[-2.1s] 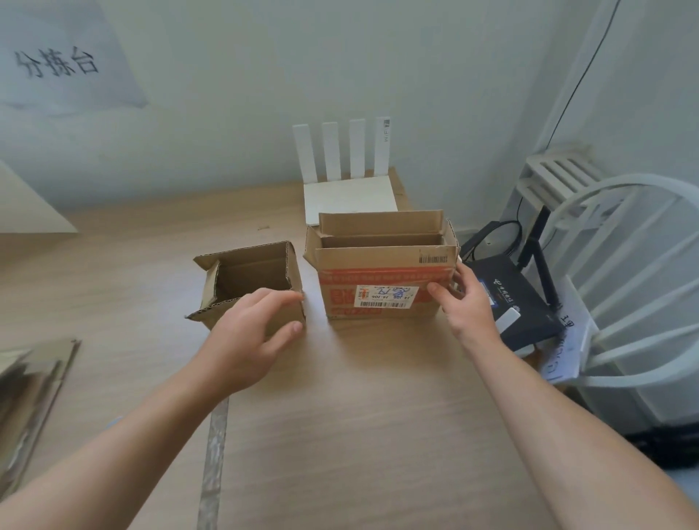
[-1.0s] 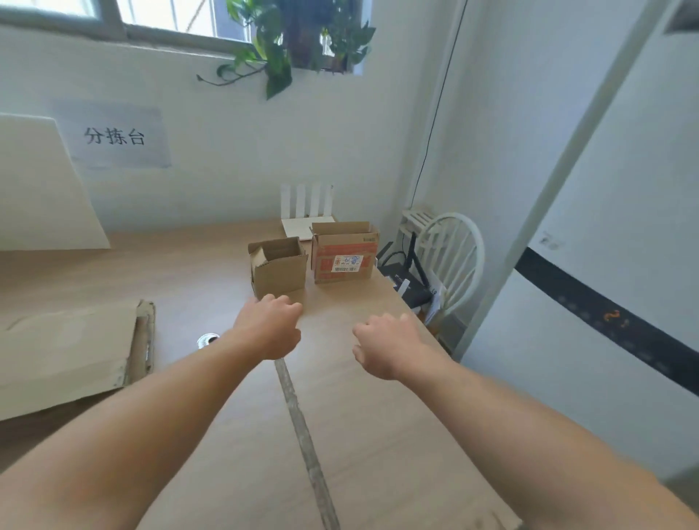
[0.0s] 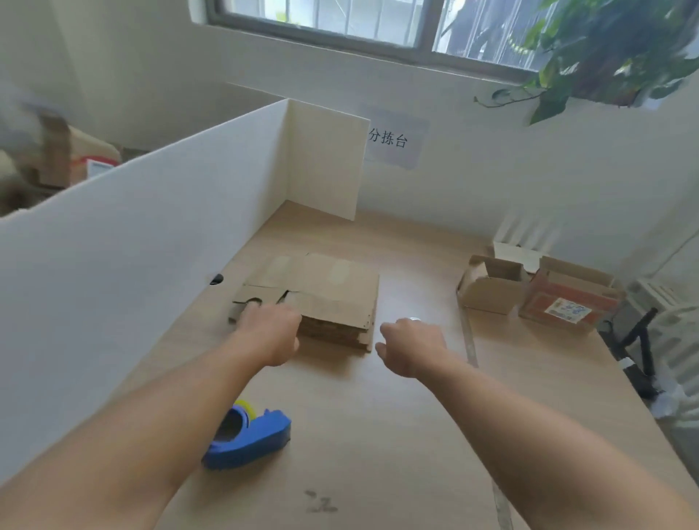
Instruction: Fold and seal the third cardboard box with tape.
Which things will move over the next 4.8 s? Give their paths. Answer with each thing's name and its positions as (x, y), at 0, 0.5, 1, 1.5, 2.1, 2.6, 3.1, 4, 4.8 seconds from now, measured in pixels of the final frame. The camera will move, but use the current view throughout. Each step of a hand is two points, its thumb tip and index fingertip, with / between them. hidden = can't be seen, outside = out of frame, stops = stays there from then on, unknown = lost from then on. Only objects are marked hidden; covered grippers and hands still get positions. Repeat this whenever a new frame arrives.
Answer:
large plain brown cardboard box: (315, 288) (323, 306) (326, 311) (385, 335) (386, 414) (395, 421) (402, 424) (388, 430) (389, 427)
left hand: (295, 328)/(290, 323) (261, 279)/(259, 274) (286, 270)/(263, 271) (351, 329)/(336, 280) (350, 456)/(339, 397) (358, 452)/(343, 366) (372, 449)/(379, 404) (358, 437)/(338, 368) (368, 416)/(363, 389)
right hand: (385, 336)/(392, 340) (353, 294)/(365, 291) (372, 296)/(387, 294) (433, 351)/(453, 331) (470, 454)/(484, 403) (465, 475)/(501, 408) (468, 478)/(502, 411) (449, 443)/(485, 405) (453, 418)/(458, 399)

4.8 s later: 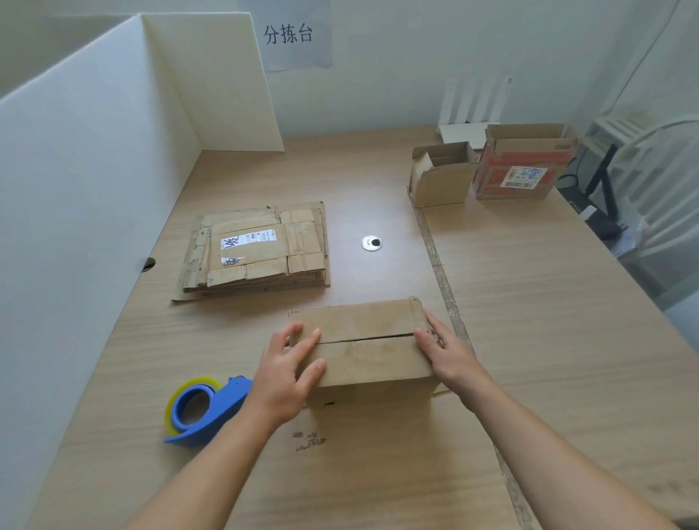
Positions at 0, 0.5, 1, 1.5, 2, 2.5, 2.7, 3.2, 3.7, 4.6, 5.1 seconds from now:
blue tape dispenser with yellow tape roll: (206, 410) (206, 410) (206, 410) (206, 410) (208, 402) (212, 359) (246, 336) (308, 325) (337, 329) stops
left hand: (323, 359)/(317, 332) (324, 353)/(320, 333) (319, 347)/(314, 328) (315, 352)/(311, 331) (232, 414)/(226, 368) (223, 381)/(232, 340) (254, 367)/(273, 334) (308, 356)/(334, 335) (336, 351)/(362, 325) (329, 360)/(363, 320) (330, 359)/(363, 319)
right hand: (413, 330)/(418, 309) (398, 325)/(407, 297) (389, 334)/(399, 311) (341, 357)/(343, 324) (336, 356)/(342, 328) (333, 357)/(340, 332) (347, 339)/(348, 312) (359, 336)/(354, 330) (400, 327)/(399, 335) (428, 325)/(443, 349) (413, 315)/(418, 312)

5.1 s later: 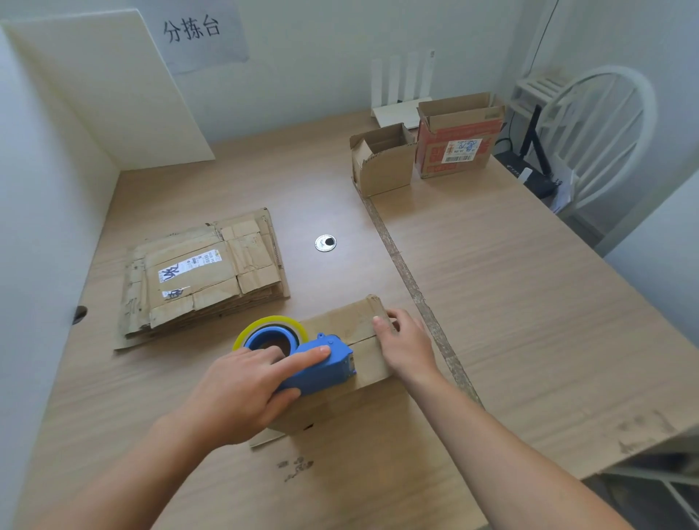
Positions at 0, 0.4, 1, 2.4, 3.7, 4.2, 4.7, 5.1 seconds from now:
large plain brown cardboard box: (336, 361) (334, 361) (327, 363) (325, 363) (308, 370) (318, 367) (328, 371) (312, 377)
blue tape dispenser with yellow tape roll: (295, 357) (274, 362) (158, 406) (167, 429) (176, 462) (221, 441) (196, 453) (142, 475)
left hand: (297, 389)/(324, 338) (275, 379)/(308, 326) (173, 397)/(216, 350) (195, 412)/(227, 374) (213, 440)/(237, 404) (239, 397)/(245, 396) (221, 421)/(221, 380) (179, 457)/(177, 393)
right hand: (377, 316)/(382, 311) (378, 316)/(387, 315) (379, 316)/(385, 317) (356, 351)/(366, 317) (301, 379)/(294, 343) (292, 384)/(295, 340) (289, 405)/(294, 351) (311, 419)/(284, 374)

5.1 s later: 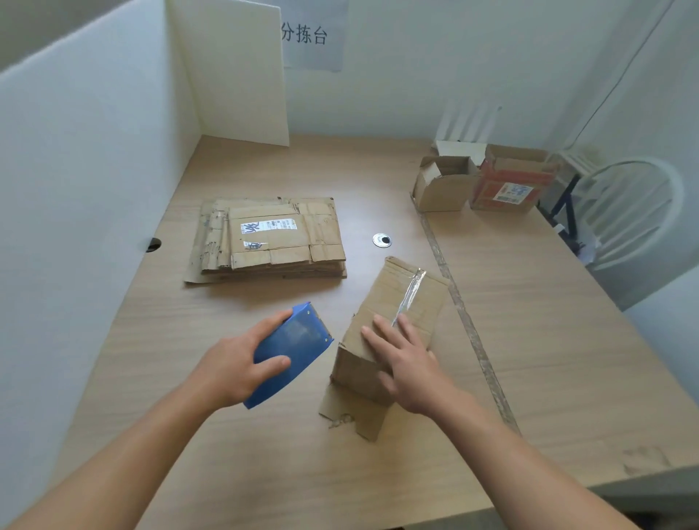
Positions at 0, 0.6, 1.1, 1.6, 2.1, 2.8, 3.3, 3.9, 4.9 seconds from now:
large plain brown cardboard box: (388, 333) (375, 326) (384, 325) (384, 325) (384, 325) (384, 325) (384, 325) (382, 320) (373, 311)
blue tape dispenser with yellow tape roll: (284, 354) (292, 338) (320, 325) (319, 344) (301, 339) (303, 342) (303, 343) (304, 344) (285, 341)
left hand: (288, 360)/(295, 309) (293, 364)/(313, 318) (320, 359)/(346, 338) (307, 359)/(340, 314) (316, 336)/(342, 319) (318, 338)/(340, 328) (320, 340)/(341, 327) (318, 340)/(342, 325) (303, 334)/(323, 306)
right hand: (381, 368)/(364, 326) (379, 353)/(372, 317) (377, 332)/(374, 301) (430, 339)/(429, 351) (431, 351)/(438, 371) (415, 357)/(421, 368) (413, 359)/(413, 374) (392, 365)/(377, 327) (376, 354)/(376, 326)

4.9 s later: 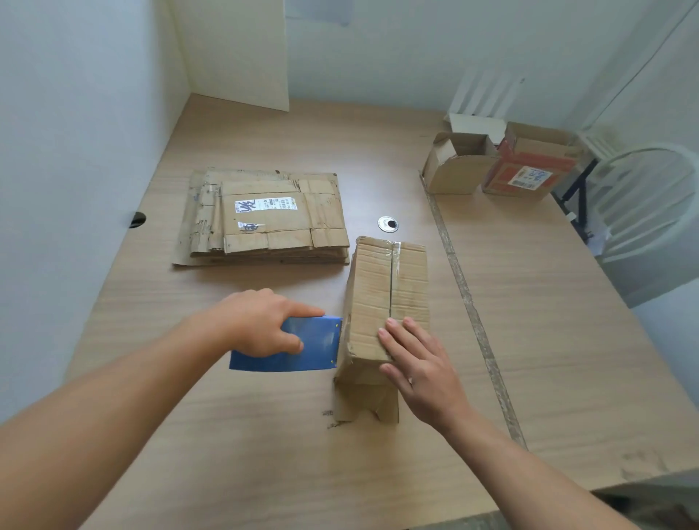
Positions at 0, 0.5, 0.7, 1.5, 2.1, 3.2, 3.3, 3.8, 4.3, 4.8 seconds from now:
large plain brown cardboard box: (384, 315) (388, 317) (388, 319) (409, 323) (418, 345) (391, 325) (396, 324) stops
blue tape dispenser with yellow tape roll: (286, 344) (302, 337) (299, 348) (285, 331) (295, 334) (290, 331) (295, 331) (330, 339) (322, 353) (309, 343)
left hand: (306, 337)/(328, 305) (325, 337)/(342, 305) (314, 345)/(329, 305) (295, 317)/(297, 273) (304, 322)/(307, 276) (297, 337)/(311, 286) (300, 345)/(315, 289) (326, 367)/(359, 332) (311, 367)/(352, 322) (330, 339)/(354, 317)
right hand: (385, 359)/(384, 327) (376, 353)/(379, 327) (347, 357)/(371, 323) (391, 352)/(398, 304) (408, 360)/(408, 316) (404, 365)/(383, 328) (417, 364)/(389, 330) (385, 333)/(385, 296) (439, 340)/(442, 355) (450, 348)/(457, 375)

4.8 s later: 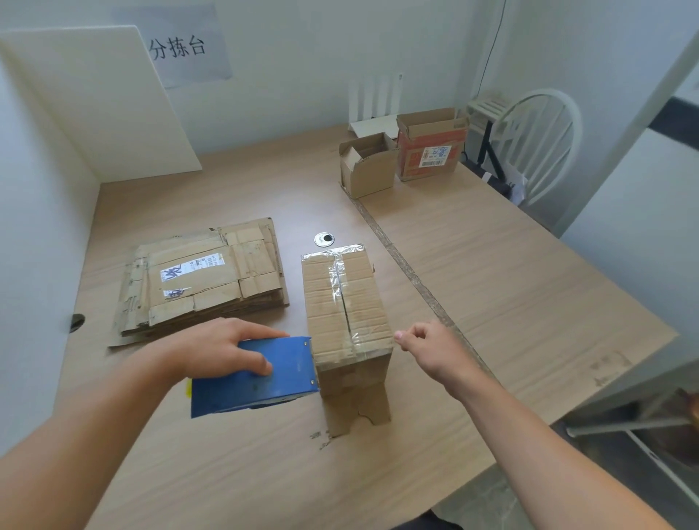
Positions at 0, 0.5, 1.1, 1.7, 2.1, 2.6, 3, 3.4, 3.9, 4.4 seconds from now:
large plain brown cardboard box: (348, 326) (348, 326) (348, 326) (340, 320) (344, 314) (342, 314) (344, 314) (344, 319) (354, 346) (354, 348)
blue tape dispenser with yellow tape roll: (255, 375) (266, 377) (266, 377) (269, 378) (258, 381) (243, 377) (266, 369) (264, 372) (226, 402) (221, 413)
left hand: (272, 364)/(293, 336) (283, 365)/(302, 340) (283, 365)/(302, 336) (285, 369)/(303, 336) (270, 375)/(291, 336) (262, 366)/(274, 333) (279, 347)/(295, 318) (281, 354)/(288, 325) (249, 405)/(241, 365) (288, 374)/(276, 351)
right hand: (395, 331)/(408, 352) (391, 336)/(391, 361) (386, 344)/(393, 357) (346, 353)/(327, 326) (344, 352)/(333, 326) (339, 350)/(330, 328) (336, 352)/(326, 328) (331, 356)/(323, 325) (331, 349)/(329, 323) (376, 292)/(380, 269)

